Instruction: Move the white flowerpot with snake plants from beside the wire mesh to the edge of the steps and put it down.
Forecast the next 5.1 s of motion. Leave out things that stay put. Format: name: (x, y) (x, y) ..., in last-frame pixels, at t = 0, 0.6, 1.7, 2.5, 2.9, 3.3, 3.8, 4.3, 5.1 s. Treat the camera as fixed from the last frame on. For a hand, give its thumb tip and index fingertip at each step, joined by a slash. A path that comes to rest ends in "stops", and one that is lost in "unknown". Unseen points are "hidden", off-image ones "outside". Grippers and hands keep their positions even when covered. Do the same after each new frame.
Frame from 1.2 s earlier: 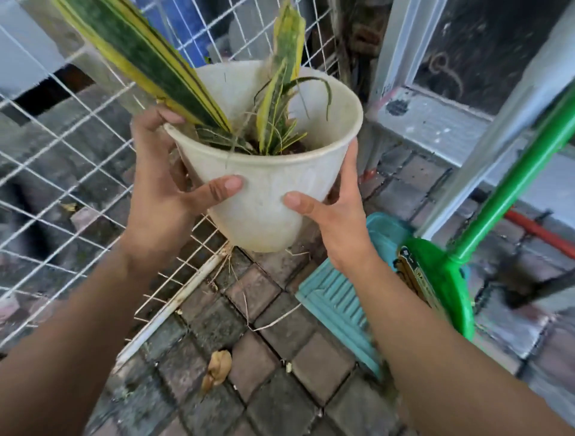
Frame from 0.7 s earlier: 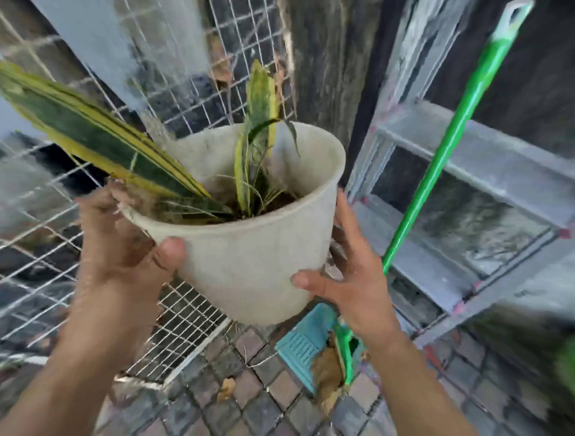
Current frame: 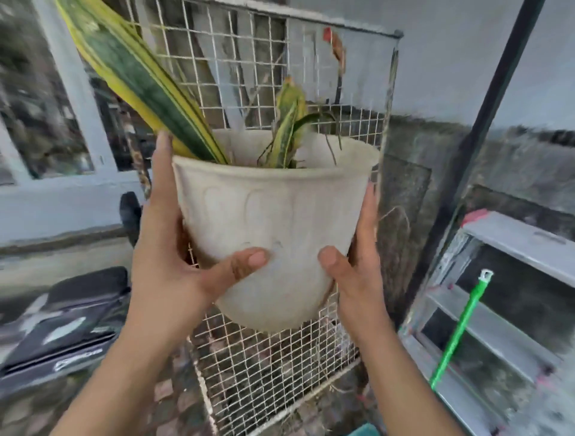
white flowerpot with snake plant: (274, 225) hidden hidden outside outside outside outside outside outside
right hand: (318, 239)/(362, 177) outside outside outside outside outside outside outside outside

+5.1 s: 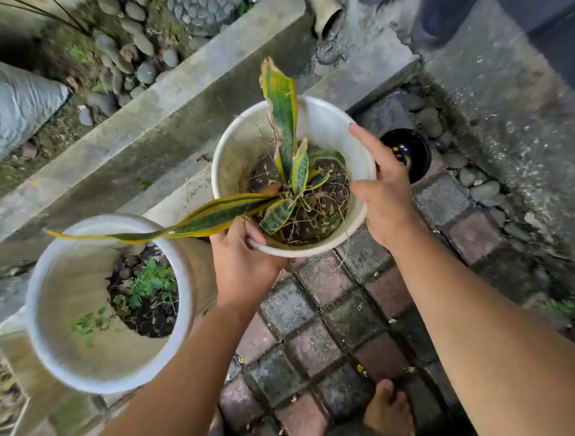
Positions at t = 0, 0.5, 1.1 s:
white flowerpot with snake plant: (295, 178) (300, 195) (318, 191)
left hand: (302, 260)/(262, 247) (281, 262)/(270, 236) (261, 243)/(267, 209)
right hand: (350, 193)/(348, 132) (365, 211)/(374, 168) (379, 223)/(397, 168)

